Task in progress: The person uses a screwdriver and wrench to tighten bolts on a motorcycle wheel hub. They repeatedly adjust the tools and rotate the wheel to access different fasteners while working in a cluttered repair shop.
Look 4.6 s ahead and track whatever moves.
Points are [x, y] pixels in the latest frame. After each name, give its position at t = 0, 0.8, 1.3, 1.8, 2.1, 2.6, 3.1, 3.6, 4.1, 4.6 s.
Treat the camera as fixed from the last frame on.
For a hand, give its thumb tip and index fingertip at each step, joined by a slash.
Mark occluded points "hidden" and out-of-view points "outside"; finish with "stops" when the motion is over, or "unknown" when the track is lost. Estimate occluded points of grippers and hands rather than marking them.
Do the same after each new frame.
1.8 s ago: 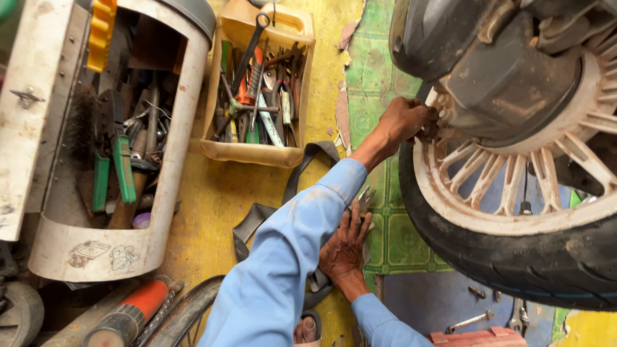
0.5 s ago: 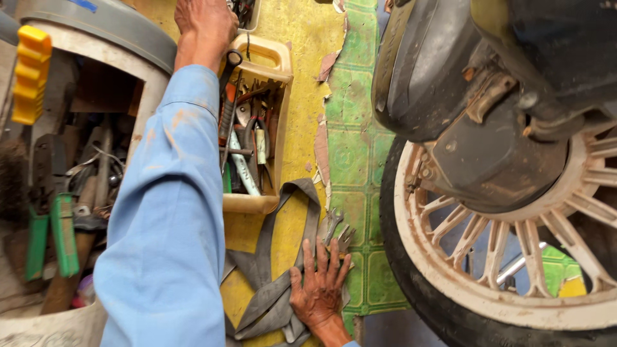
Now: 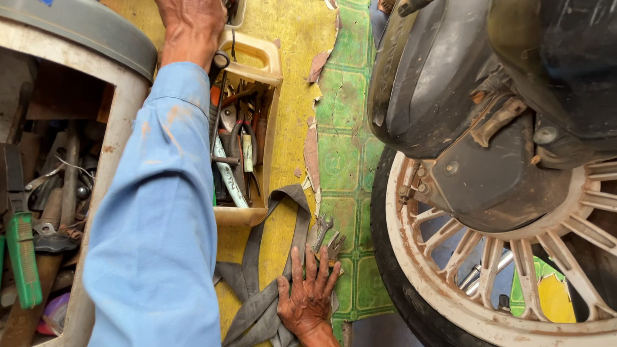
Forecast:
small open-ended wrench: hidden [294, 106] [336, 182] [373, 198] [380, 190] [388, 190] [402, 178] [385, 182] [389, 188] [397, 188]
right hand: [280, 279]/[296, 251] [286, 315]/[302, 286] [285, 307]/[300, 279] [286, 303]/[302, 275] [287, 302]/[303, 274] [290, 301]/[304, 273] [281, 312]/[299, 278] [282, 312]/[302, 276] [293, 303]/[307, 276] [295, 302]/[305, 276]

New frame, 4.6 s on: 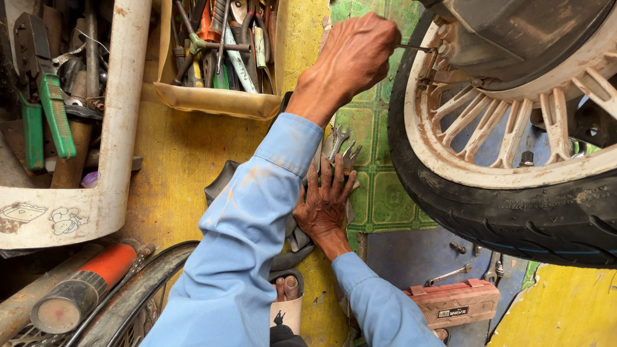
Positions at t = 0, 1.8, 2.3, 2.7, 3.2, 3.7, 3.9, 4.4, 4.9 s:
green-handled pliers: [349, 158] [349, 158] [349, 158] [349, 158] [340, 163] [349, 168] [346, 143] [345, 96] [364, 53]
silver combination wrench: [335, 149] [335, 149] [335, 149] [335, 149] [335, 149] [335, 149] [335, 149] [320, 156] [325, 147]
right hand: [302, 189]/[312, 164] [295, 169]/[308, 142] [294, 173]/[306, 146] [292, 179]/[308, 153] [313, 182]/[352, 164] [352, 174]/[356, 167] [341, 174]/[357, 158] [312, 166]/[327, 168] [319, 164]/[330, 166]

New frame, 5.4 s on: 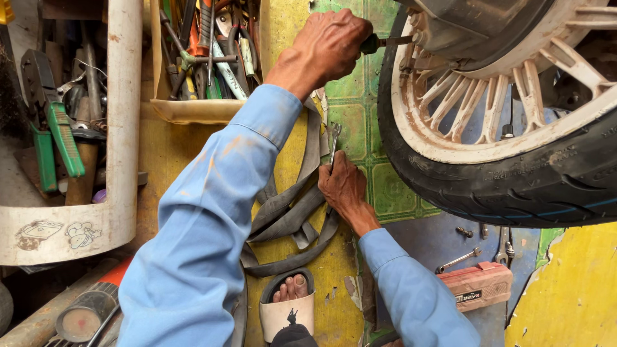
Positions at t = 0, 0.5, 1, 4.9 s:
green-handled pliers: [372, 43] [378, 43] [355, 45] hidden
left hand: [352, 38]/[357, 39] [360, 41]/[363, 33] [386, 42]/[383, 37] unknown

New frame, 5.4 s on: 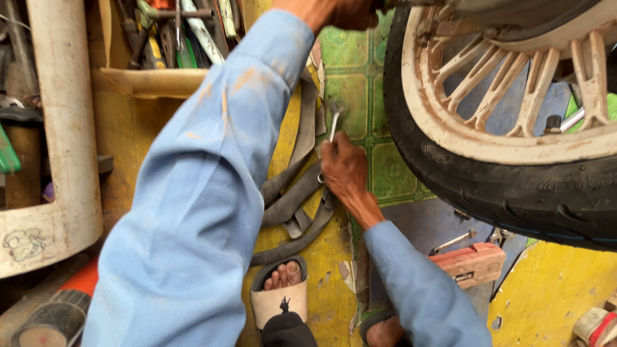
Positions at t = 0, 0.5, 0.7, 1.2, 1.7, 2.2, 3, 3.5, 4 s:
silver combination wrench: [331, 138] [370, 105] [374, 98] [381, 90] [393, 80] [386, 77] [381, 77] [372, 87] [380, 82]
right hand: [327, 140]/[332, 149] [362, 109]/[358, 102] [379, 101]/[362, 100] [400, 80]/[379, 90] [409, 70]/[402, 75] [410, 66]/[388, 74] [387, 79]/[365, 86] [373, 89]/[352, 95] [402, 69]/[382, 74]

